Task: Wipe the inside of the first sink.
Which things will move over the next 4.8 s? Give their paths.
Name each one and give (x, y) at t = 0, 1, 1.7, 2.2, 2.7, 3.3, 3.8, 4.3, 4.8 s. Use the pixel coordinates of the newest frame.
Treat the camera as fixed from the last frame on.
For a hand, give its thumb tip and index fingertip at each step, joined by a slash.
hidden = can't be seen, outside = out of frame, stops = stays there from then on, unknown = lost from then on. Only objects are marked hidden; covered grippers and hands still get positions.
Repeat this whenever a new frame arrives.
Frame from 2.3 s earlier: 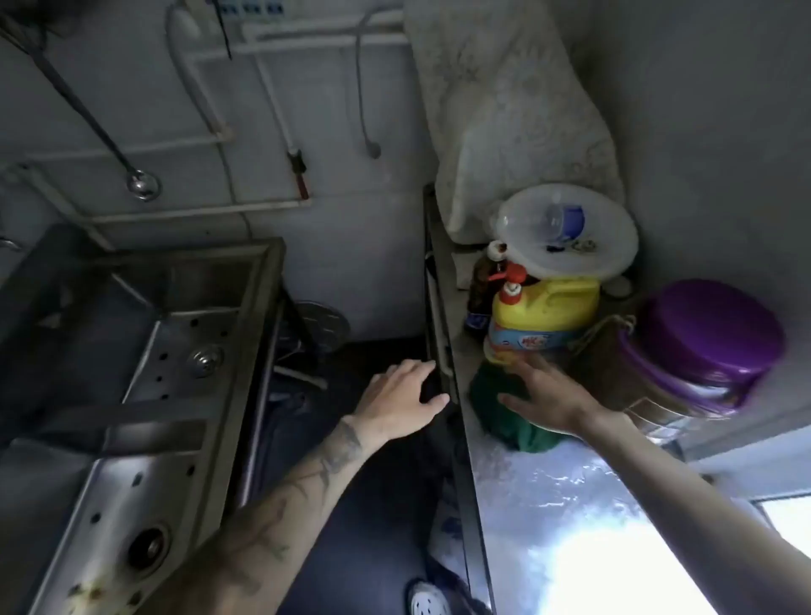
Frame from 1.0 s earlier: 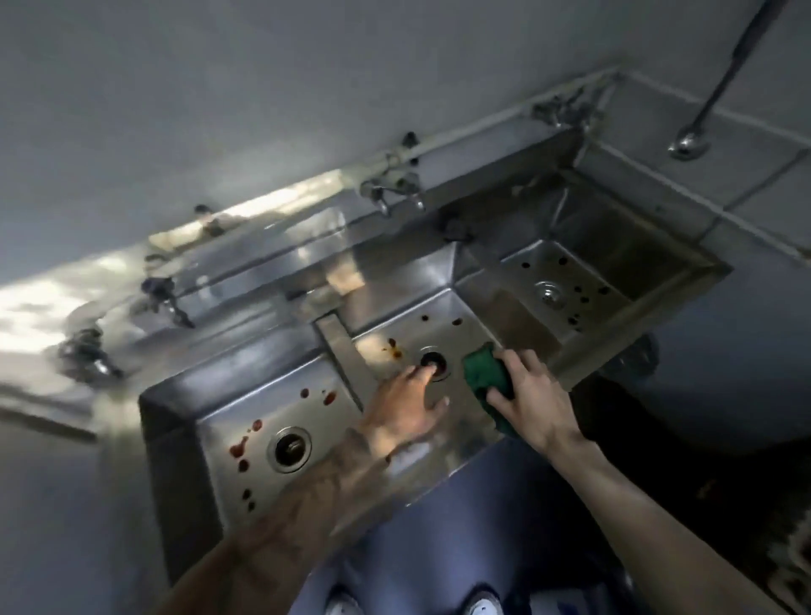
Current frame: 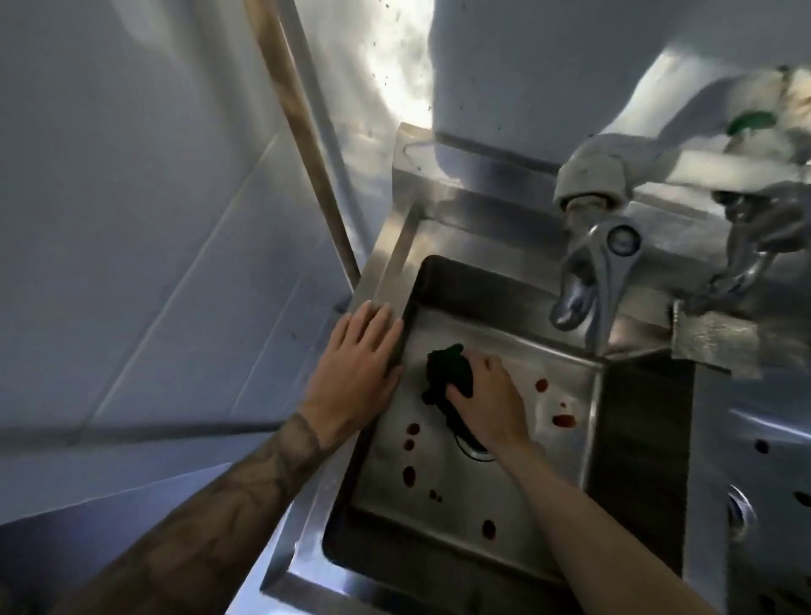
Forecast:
green cleaning rag: (451, 383) (465, 353) (436, 368) (461, 366) (472, 355) (445, 374) (459, 366) (465, 351) (432, 376)
left hand: (402, 368)/(399, 321) (399, 356)/(392, 317) (383, 370)/(378, 328) stops
right hand: (450, 384)/(461, 354) (454, 340)/(471, 337) (419, 374)/(434, 354) (451, 367)/(466, 353) (460, 344)/(480, 341) (431, 383)/(440, 362) (449, 369)/(463, 355) (453, 345)/(472, 338) (411, 371)/(424, 357)

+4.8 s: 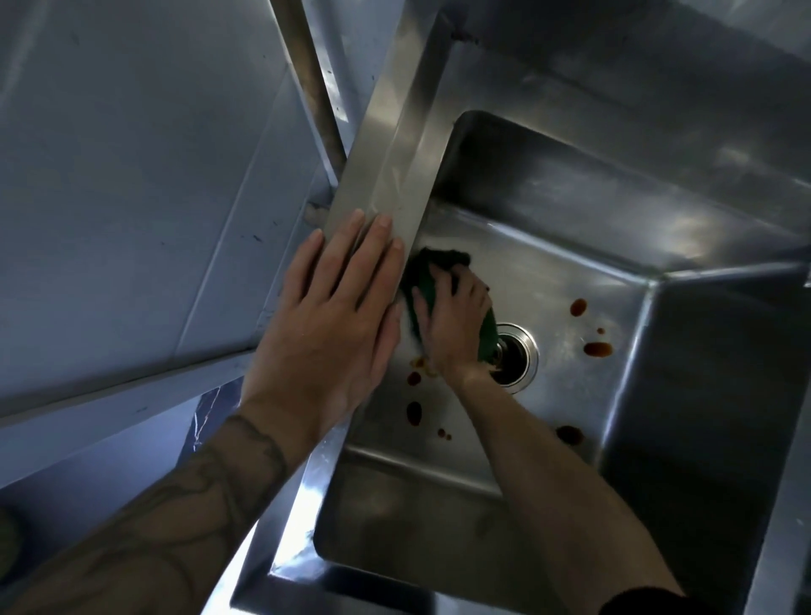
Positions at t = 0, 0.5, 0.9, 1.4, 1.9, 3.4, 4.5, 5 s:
green cleaning rag: (446, 298) (433, 341) (429, 339) (430, 368) (449, 351) (416, 388) (465, 414) (461, 415)
right hand: (418, 291)/(435, 271) (403, 352)/(412, 324) (406, 350)/(416, 322) (408, 384)/(406, 355) (426, 360)/(431, 334) (383, 406)/(384, 374) (450, 434)/(441, 406) (438, 441)/(448, 400)

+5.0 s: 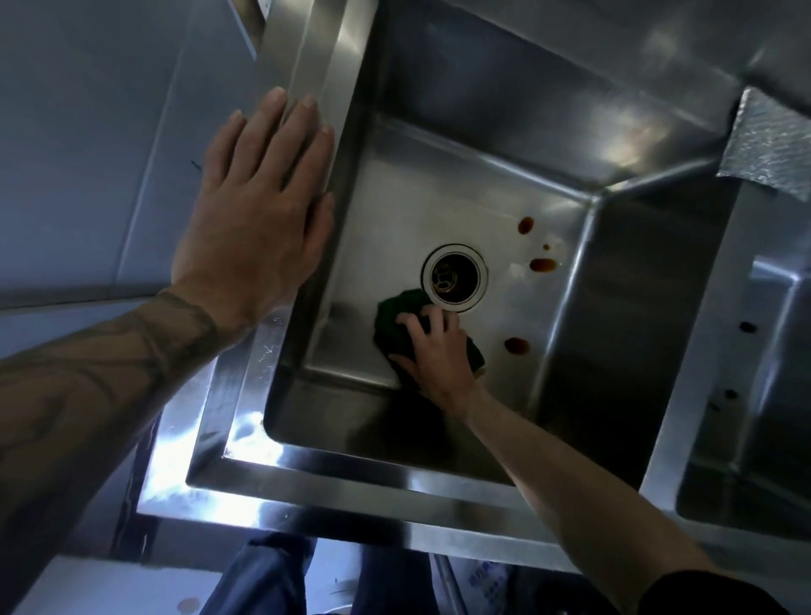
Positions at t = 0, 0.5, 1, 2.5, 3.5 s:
green cleaning rag: (416, 331) (422, 362) (431, 359) (498, 334) (500, 376)
right hand: (395, 357)/(403, 319) (417, 384)/(416, 347) (434, 382)/(428, 347) (499, 343)/(515, 320) (502, 395)/(525, 361)

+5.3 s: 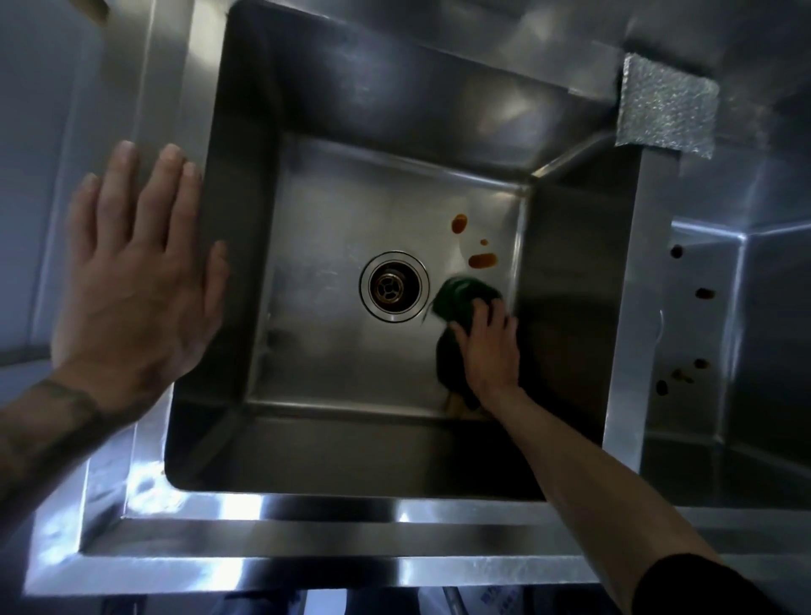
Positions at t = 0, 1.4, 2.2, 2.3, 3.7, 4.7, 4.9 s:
green cleaning rag: (465, 327) (453, 268) (443, 243) (424, 250) (362, 222) (461, 237) (415, 220)
right hand: (454, 325)/(476, 302) (443, 263)/(463, 242) (432, 238)/(449, 216) (424, 252)/(430, 223) (358, 245)/(352, 213) (449, 225)/(495, 204) (398, 218)/(434, 190)

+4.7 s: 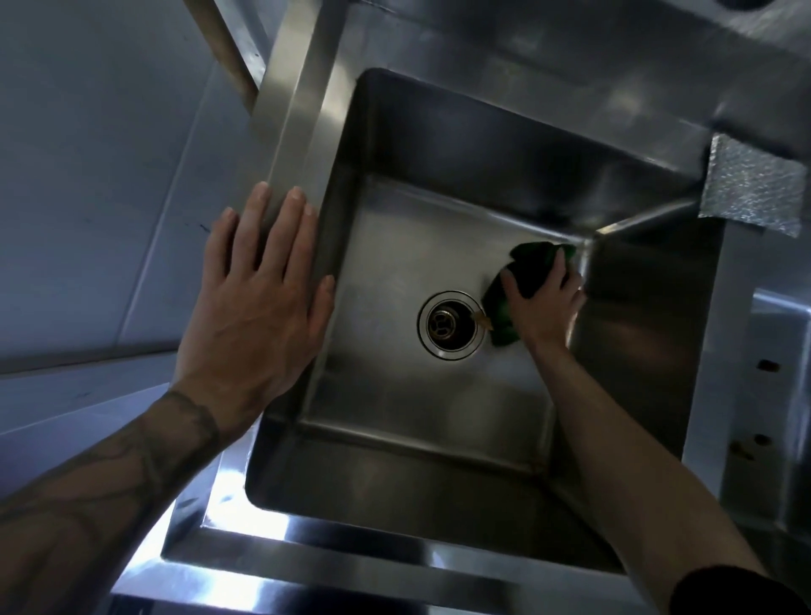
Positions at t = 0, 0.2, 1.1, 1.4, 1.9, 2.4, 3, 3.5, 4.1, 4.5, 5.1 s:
green cleaning rag: (522, 284) (478, 263) (366, 222) (355, 203) (363, 170) (352, 203) (346, 211) (337, 248) (334, 260) (324, 290) (322, 313)
left hand: (327, 277)/(297, 203) (327, 276)/(299, 201) (297, 269)/(295, 213) (294, 267)/(294, 214) (291, 265)/(292, 214) (292, 267)/(293, 213) (288, 262)/(292, 213) stops
right hand: (512, 272)/(559, 256) (463, 260)/(500, 237) (354, 202)/(382, 185) (355, 157)/(372, 154) (358, 133)/(366, 132) (354, 164)/(359, 165) (342, 185)/(352, 175) (334, 227)/(344, 217) (334, 234)/(342, 221) (324, 263)/(334, 248) (322, 288)/(333, 279)

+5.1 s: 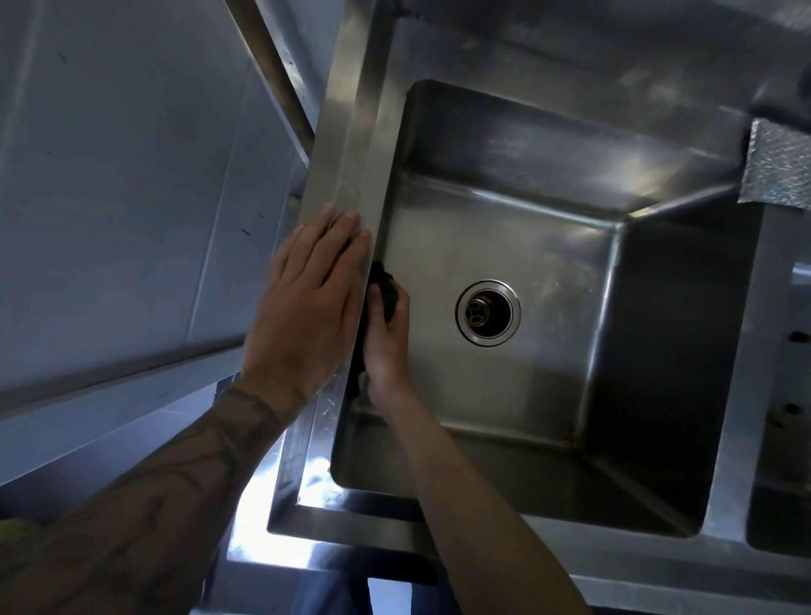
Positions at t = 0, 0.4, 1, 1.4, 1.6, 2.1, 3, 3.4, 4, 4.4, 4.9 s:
green cleaning rag: (374, 311) (371, 326) (359, 383) (354, 408) (355, 417) (389, 247) (357, 422) (372, 417) (383, 446) (391, 447) (416, 457)
left hand: (356, 267)/(355, 225) (353, 265)/(353, 225) (351, 264)/(354, 223) (354, 264)/(356, 222) (352, 264)/(355, 222) (357, 270)/(353, 225) (352, 270)/(354, 227) (326, 388)/(318, 338) (344, 456)/(320, 403) stops
right hand: (374, 289)/(381, 278) (372, 302)/(379, 293) (358, 335)/(365, 322) (357, 356)/(361, 351) (353, 366)/(349, 367) (386, 207)/(379, 211) (355, 375)/(358, 368) (360, 398)/(360, 387) (357, 446)/(348, 431) (371, 447)/(365, 431) (409, 467)/(405, 452)

